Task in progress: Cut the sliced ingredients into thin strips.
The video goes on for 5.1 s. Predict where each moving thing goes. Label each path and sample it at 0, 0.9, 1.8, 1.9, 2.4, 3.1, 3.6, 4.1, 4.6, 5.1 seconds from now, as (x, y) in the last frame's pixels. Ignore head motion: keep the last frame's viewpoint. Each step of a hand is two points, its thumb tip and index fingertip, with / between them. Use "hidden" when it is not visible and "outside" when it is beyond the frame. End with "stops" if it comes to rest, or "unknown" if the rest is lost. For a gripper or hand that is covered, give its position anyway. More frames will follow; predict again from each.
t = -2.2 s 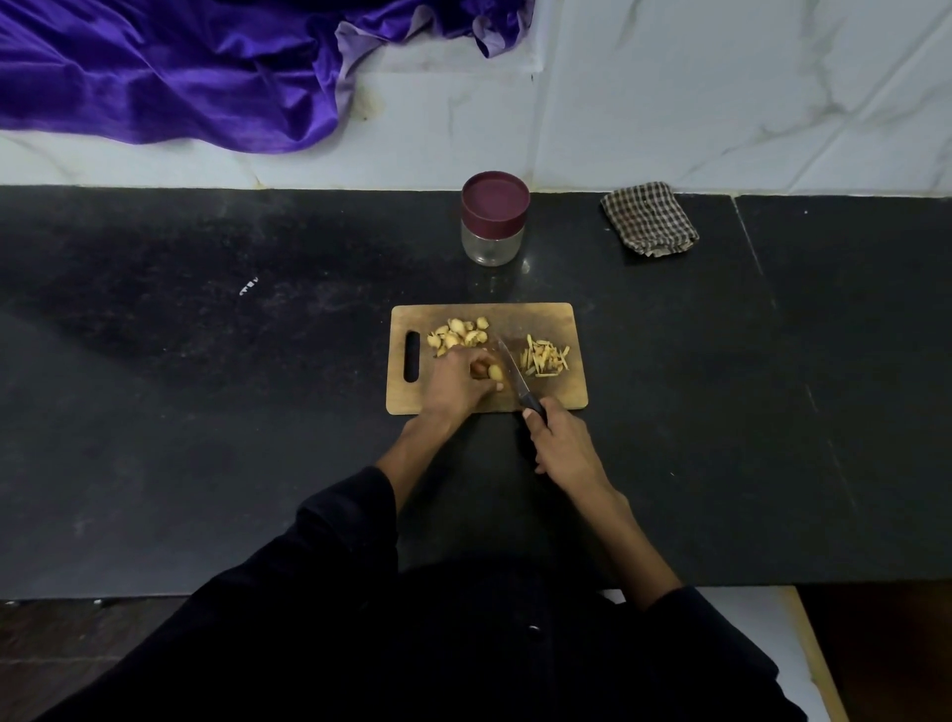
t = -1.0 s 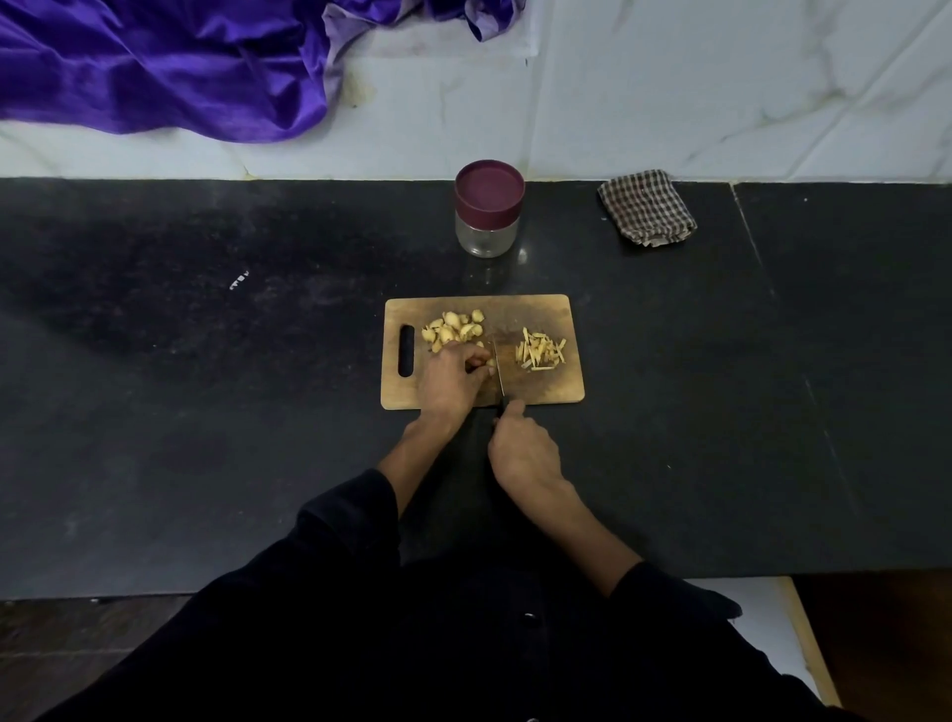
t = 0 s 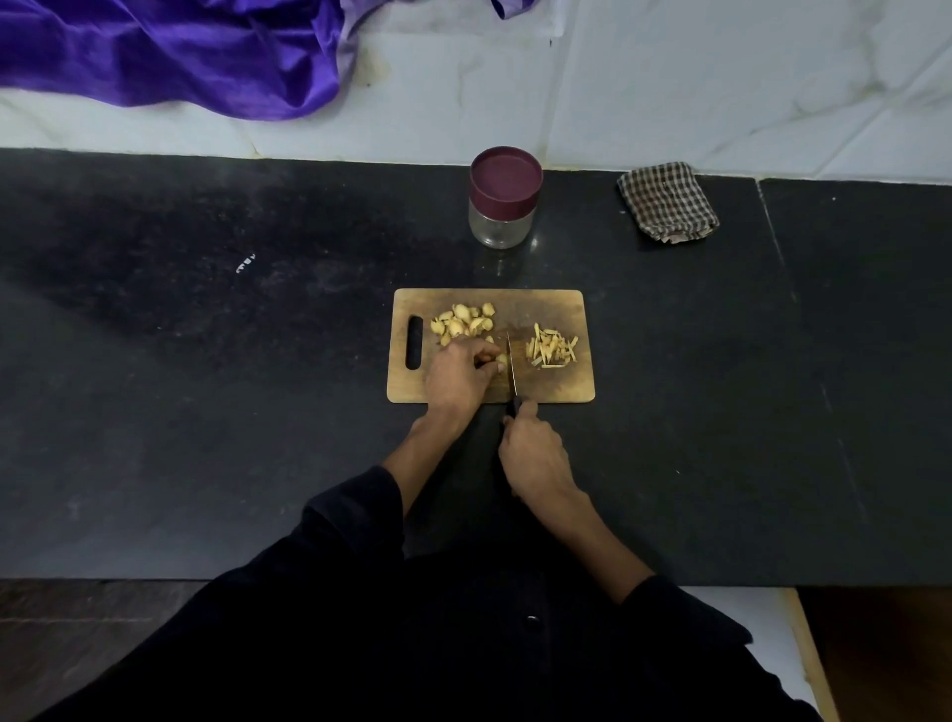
right hand: (508, 416)/(515, 414) (512, 427)/(521, 431) (509, 414)/(518, 416) (509, 415)/(518, 418) (512, 419)/(521, 422) (507, 416)/(516, 420) (510, 412)/(518, 415) (514, 428)/(523, 433) (518, 413)/(530, 416) (503, 419)/(514, 424)

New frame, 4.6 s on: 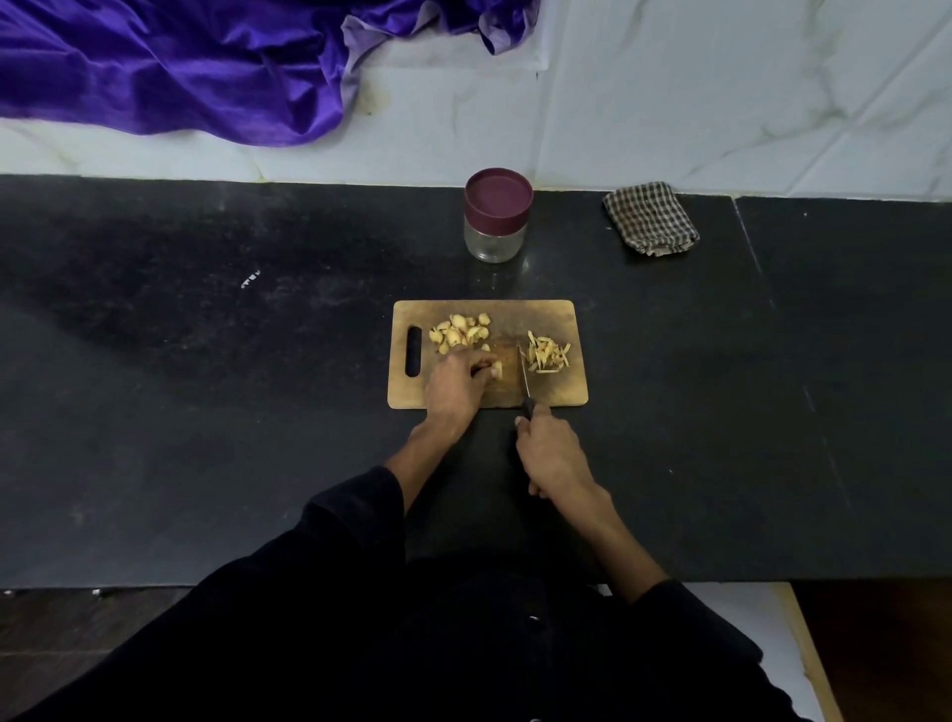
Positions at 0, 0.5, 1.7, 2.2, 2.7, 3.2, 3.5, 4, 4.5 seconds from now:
black-handled kitchen knife: (527, 387) (508, 388) (505, 385) (504, 388) (505, 386) (505, 387) (505, 386) (520, 382) (544, 378)
right hand: (515, 416)/(526, 420) (500, 422)/(511, 428) (498, 418)/(508, 420) (500, 427)/(510, 423) (495, 422)/(505, 427) (497, 422)/(506, 426) (498, 425)/(510, 422) (516, 417)/(527, 417) (534, 408)/(541, 417)

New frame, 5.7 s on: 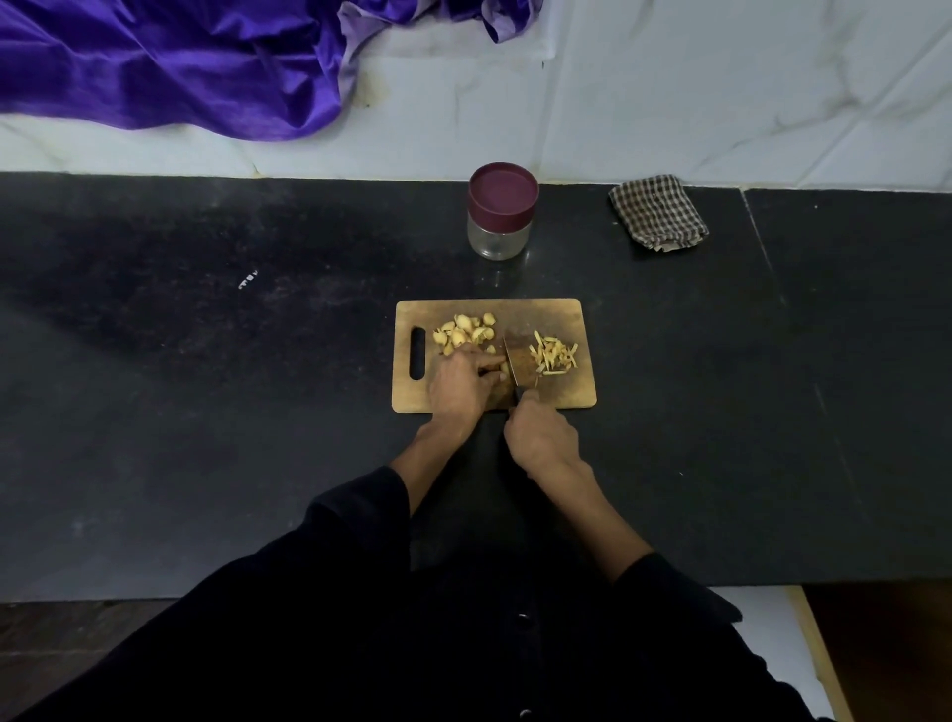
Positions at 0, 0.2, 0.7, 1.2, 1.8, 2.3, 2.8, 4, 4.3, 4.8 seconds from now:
black-handled kitchen knife: (513, 377) (516, 383) (523, 382) (517, 386) (517, 389) (539, 382) (519, 388) (524, 381) (517, 387) (516, 385)
right hand: (514, 412)/(523, 409) (516, 419)/(525, 419) (519, 416)/(527, 420) (513, 420)/(521, 424) (518, 426)/(526, 430) (530, 414)/(539, 419) (512, 421)/(522, 423) (518, 415)/(527, 424) (513, 419)/(521, 426) (510, 416)/(519, 423)

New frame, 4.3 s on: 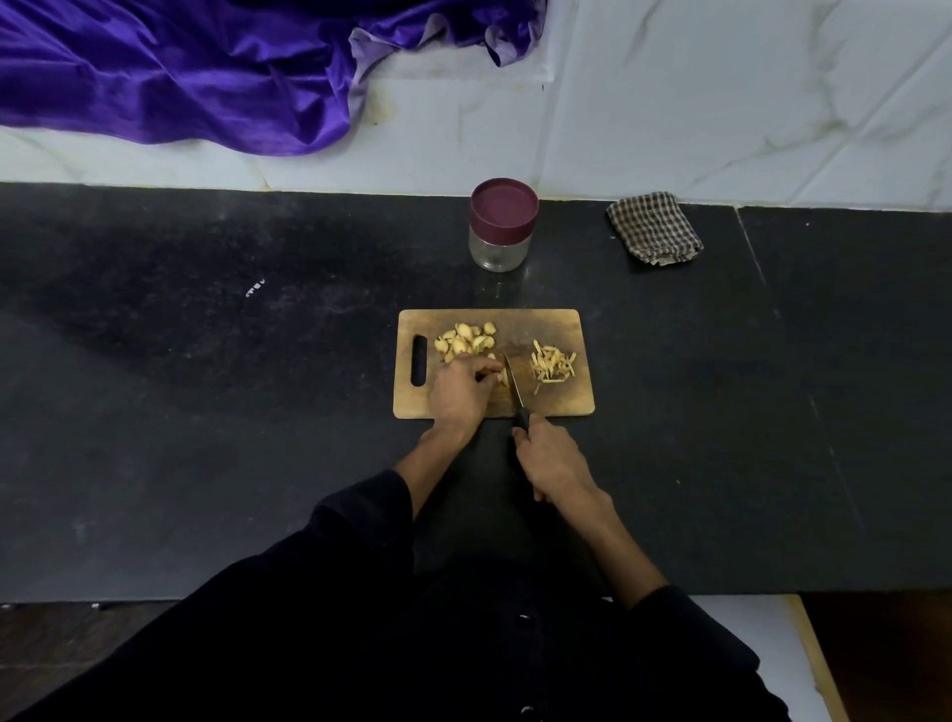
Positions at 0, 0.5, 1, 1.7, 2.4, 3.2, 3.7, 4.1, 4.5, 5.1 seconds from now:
black-handled kitchen knife: (516, 395) (515, 392) (513, 389) (542, 388) (517, 396) (513, 388) (536, 390) (515, 396) stops
right hand: (512, 426)/(520, 433) (509, 423)/(518, 430) (515, 421)/(523, 424) (536, 419)/(543, 424) (512, 426)/(521, 431) (510, 420)/(516, 425) (530, 420)/(537, 429) (510, 426)/(520, 432) (511, 428)/(519, 433) (513, 435)/(523, 441)

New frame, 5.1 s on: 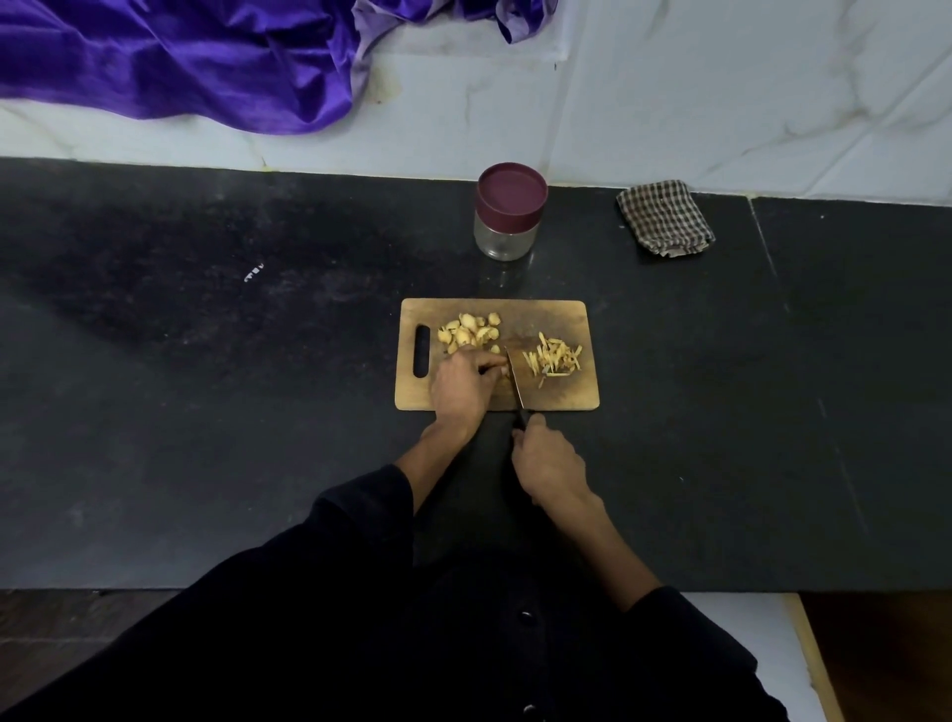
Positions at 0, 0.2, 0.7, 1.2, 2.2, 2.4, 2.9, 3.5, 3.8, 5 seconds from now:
black-handled kitchen knife: (518, 393) (529, 387) (522, 387) (514, 382) (540, 377) (531, 380) (545, 384) (559, 383) (565, 376) (553, 377)
left hand: (502, 369)/(501, 356) (502, 367)/(502, 357) (497, 367)/(501, 358) (496, 368)/(500, 357) (499, 371)/(502, 358) (497, 371)/(498, 355) (492, 367)/(492, 364) (497, 368)/(502, 353) (517, 376)/(543, 343) (494, 356)/(494, 343)
right hand: (516, 428)/(526, 434) (523, 417)/(533, 424) (512, 417)/(521, 427) (512, 418)/(518, 429) (531, 407)/(538, 420) (523, 412)/(530, 424) (539, 411)/(545, 411) (564, 400)/(568, 402) (570, 403)/(580, 397) (571, 399)/(557, 413)

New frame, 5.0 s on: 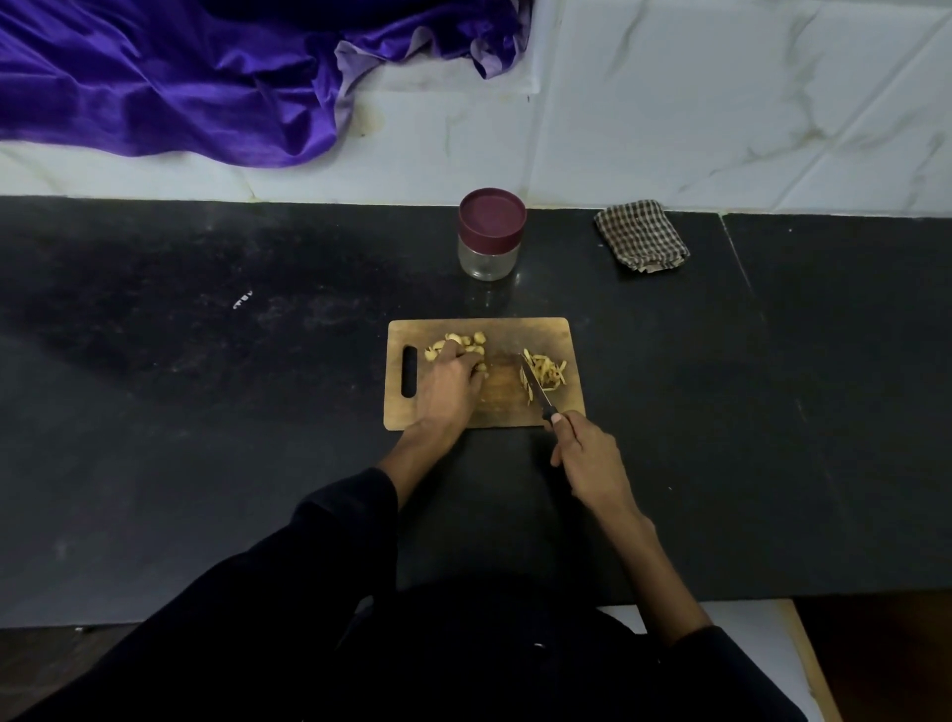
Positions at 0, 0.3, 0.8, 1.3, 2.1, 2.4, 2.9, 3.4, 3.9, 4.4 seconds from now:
black-handled kitchen knife: (538, 392) (536, 394) (532, 399) (510, 415) (526, 405) (505, 412) (517, 410) (524, 415) (537, 395) (535, 394)
left hand: (481, 373)/(480, 361) (484, 380)/(491, 369) (477, 391)/(487, 379) (487, 397)/(488, 385) (484, 397)/(484, 388) (483, 400)/(485, 390) (472, 397)/(480, 375) (447, 392)/(452, 376) (472, 355)/(466, 338) (474, 360)/(471, 342)
right hand: (556, 412)/(543, 427) (552, 414)/(542, 431) (547, 418)/(536, 432) (515, 439)/(519, 441) (521, 435)/(529, 436) (508, 443)/(515, 446) (519, 439)/(527, 438) (522, 439)/(529, 440) (536, 428)/(543, 431) (534, 430)/(541, 432)

